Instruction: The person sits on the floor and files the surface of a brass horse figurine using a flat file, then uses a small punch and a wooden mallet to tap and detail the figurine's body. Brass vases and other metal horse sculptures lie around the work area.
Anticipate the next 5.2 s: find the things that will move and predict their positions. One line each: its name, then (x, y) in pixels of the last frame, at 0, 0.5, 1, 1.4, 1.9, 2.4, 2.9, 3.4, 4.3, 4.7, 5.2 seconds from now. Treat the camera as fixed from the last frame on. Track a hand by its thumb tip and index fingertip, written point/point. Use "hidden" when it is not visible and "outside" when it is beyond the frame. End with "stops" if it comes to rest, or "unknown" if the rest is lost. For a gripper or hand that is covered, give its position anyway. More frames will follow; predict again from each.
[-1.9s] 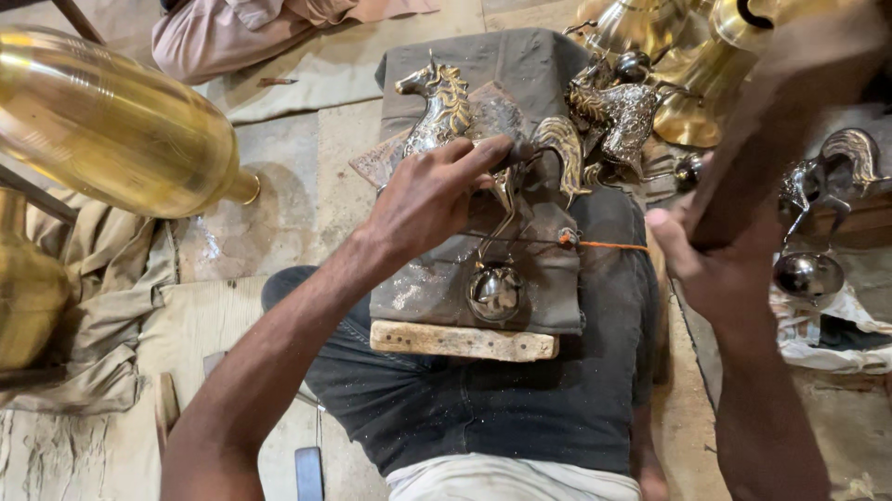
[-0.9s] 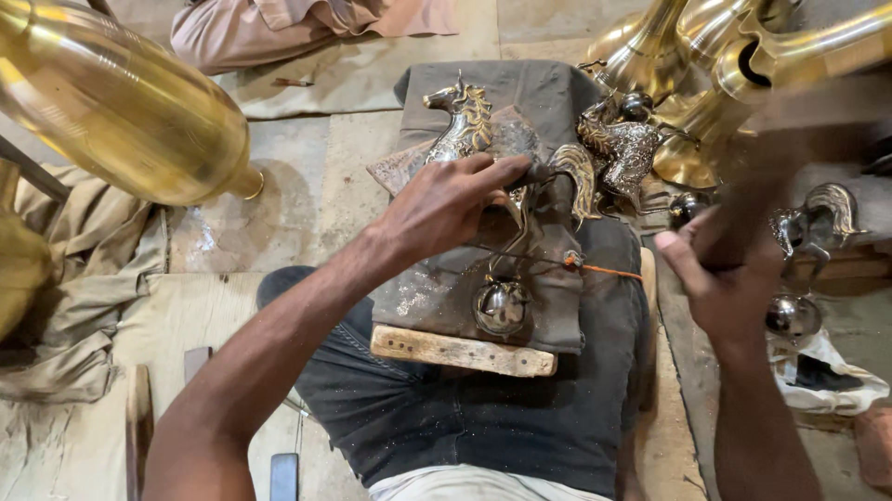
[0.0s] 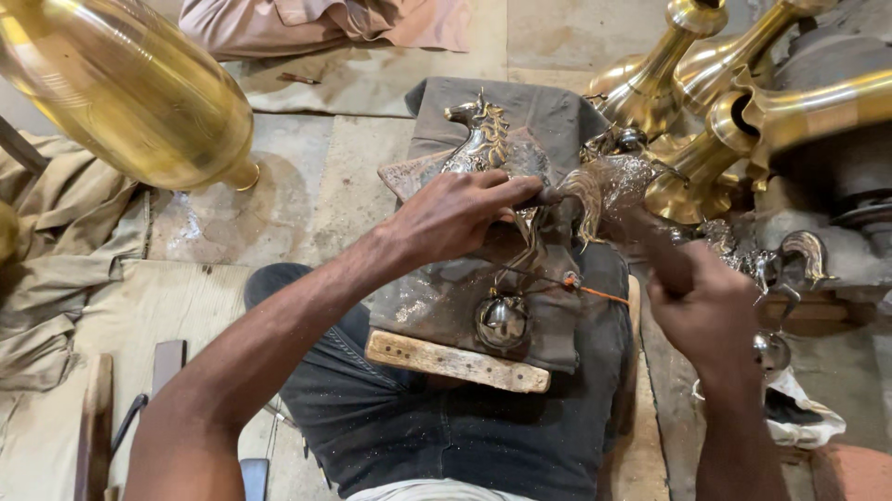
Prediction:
dark wooden mallet stick: (648, 234) (766, 219) (777, 213) (656, 218) (638, 220) (635, 222) (635, 222) (704, 212) (631, 226) (670, 231) (637, 234)
small metal punch: (545, 196) (545, 195) (546, 192) (546, 190) (541, 191) (531, 194) (525, 192) (531, 188) (525, 189) (523, 190) (517, 191)
left hand: (508, 218)/(539, 182) (506, 217)/(543, 180) (501, 215)/(543, 176) (508, 214)/(544, 176) (494, 214)/(543, 175) (503, 213)/(539, 174) (504, 210)/(539, 170) (492, 212)/(531, 172) (484, 215)/(523, 172) (478, 212)/(521, 177) (490, 228)/(513, 181)
right hand: (654, 273)/(676, 267) (664, 266)/(678, 262) (663, 256)/(677, 259) (670, 262)/(692, 240) (665, 262)/(684, 244) (655, 264)/(677, 244) (662, 273)/(693, 247) (646, 261)/(677, 260) (622, 263)/(658, 240) (620, 264)/(657, 263) (596, 269)/(630, 265)

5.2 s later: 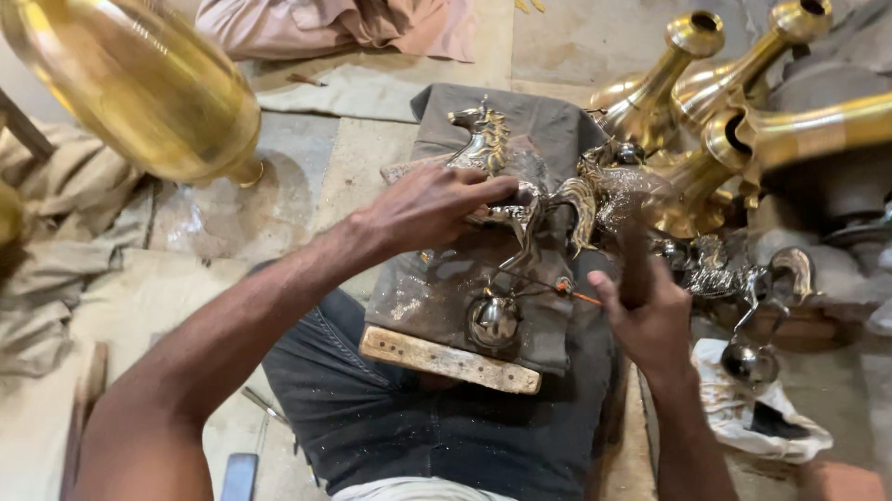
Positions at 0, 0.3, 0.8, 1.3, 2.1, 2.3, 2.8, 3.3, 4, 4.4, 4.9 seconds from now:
dark wooden mallet stick: (636, 244) (579, 240) (566, 243) (563, 247) (585, 254) (574, 262) (594, 261) (622, 271) (570, 251) (676, 261) (592, 262)
small metal punch: (520, 196) (512, 196) (503, 195) (502, 196) (501, 200) (502, 200) (502, 200) (499, 200) (500, 199) (505, 202) (507, 203)
left hand: (492, 232)/(516, 186) (479, 219)/(513, 187) (476, 225)/(511, 181) (479, 224)/(507, 184) (469, 227)/(497, 190) (473, 226)/(499, 190) (473, 229)/(503, 187) (471, 233)/(505, 183) (479, 238)/(505, 183) (474, 238)/(505, 188) (473, 233)/(505, 187)
right hand: (594, 276)/(628, 274) (585, 282)/(619, 263) (566, 289)/(604, 270) (563, 293)/(598, 280) (564, 298)/(614, 274) (556, 307)/(610, 276) (569, 304)/(623, 262) (579, 305)/(623, 282) (575, 309)/(614, 266) (594, 305)/(627, 294) (583, 310)/(623, 266)

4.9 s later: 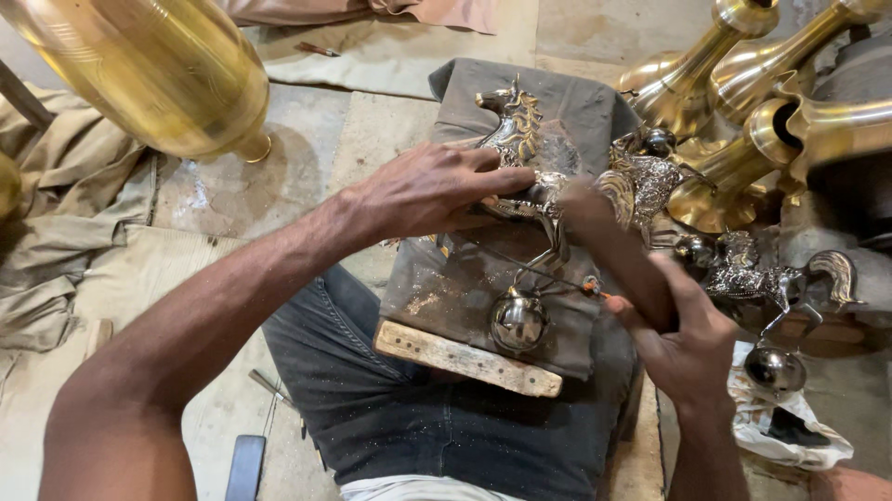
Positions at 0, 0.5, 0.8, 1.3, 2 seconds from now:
dark wooden mallet stick: (620, 257) (610, 255) (621, 252) (617, 258) (682, 254)
small metal punch: (534, 192) (532, 194) (542, 191) (539, 190) (580, 166)
left hand: (494, 223)/(533, 175) (495, 220)/(538, 177) (500, 225)/(542, 177) (498, 222)/(543, 174) (553, 202)/(583, 153)
right hand: (607, 308)/(654, 263) (612, 317)/(653, 269) (613, 320)/(656, 271) (613, 325)/(654, 272) (651, 309)/(710, 263)

